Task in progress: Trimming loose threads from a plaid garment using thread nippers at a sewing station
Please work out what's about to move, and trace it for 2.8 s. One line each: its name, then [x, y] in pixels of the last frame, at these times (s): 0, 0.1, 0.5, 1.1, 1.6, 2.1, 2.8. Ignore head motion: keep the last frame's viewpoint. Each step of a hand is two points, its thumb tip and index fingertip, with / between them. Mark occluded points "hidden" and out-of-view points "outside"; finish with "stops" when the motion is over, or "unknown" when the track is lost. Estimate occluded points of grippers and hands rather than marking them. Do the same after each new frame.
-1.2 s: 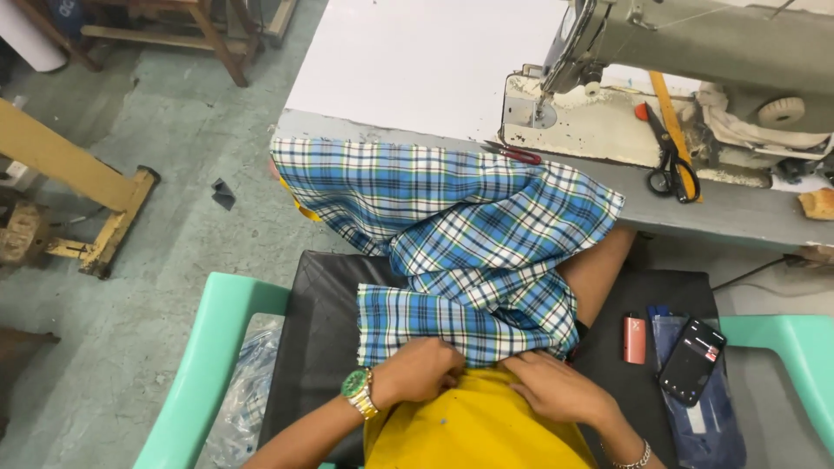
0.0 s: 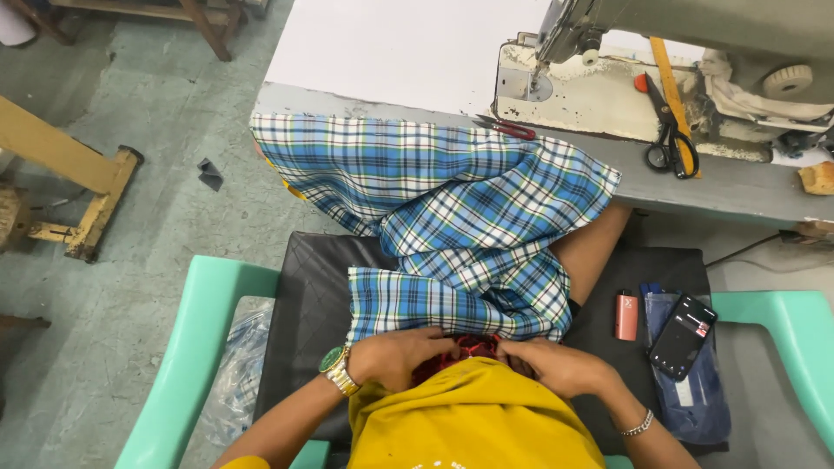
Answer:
left hand: [420, 397]/[462, 359] [430, 402]/[466, 356] [455, 357]/[459, 348] [467, 344]/[460, 342] [464, 343]/[482, 330] [494, 347]/[482, 350] [426, 356]/[434, 334]
right hand: [504, 380]/[507, 378] [495, 372]/[502, 370] [480, 352]/[481, 342] [480, 355]/[477, 333] [486, 387]/[489, 402] [494, 450]/[489, 454] [497, 403]/[482, 392]

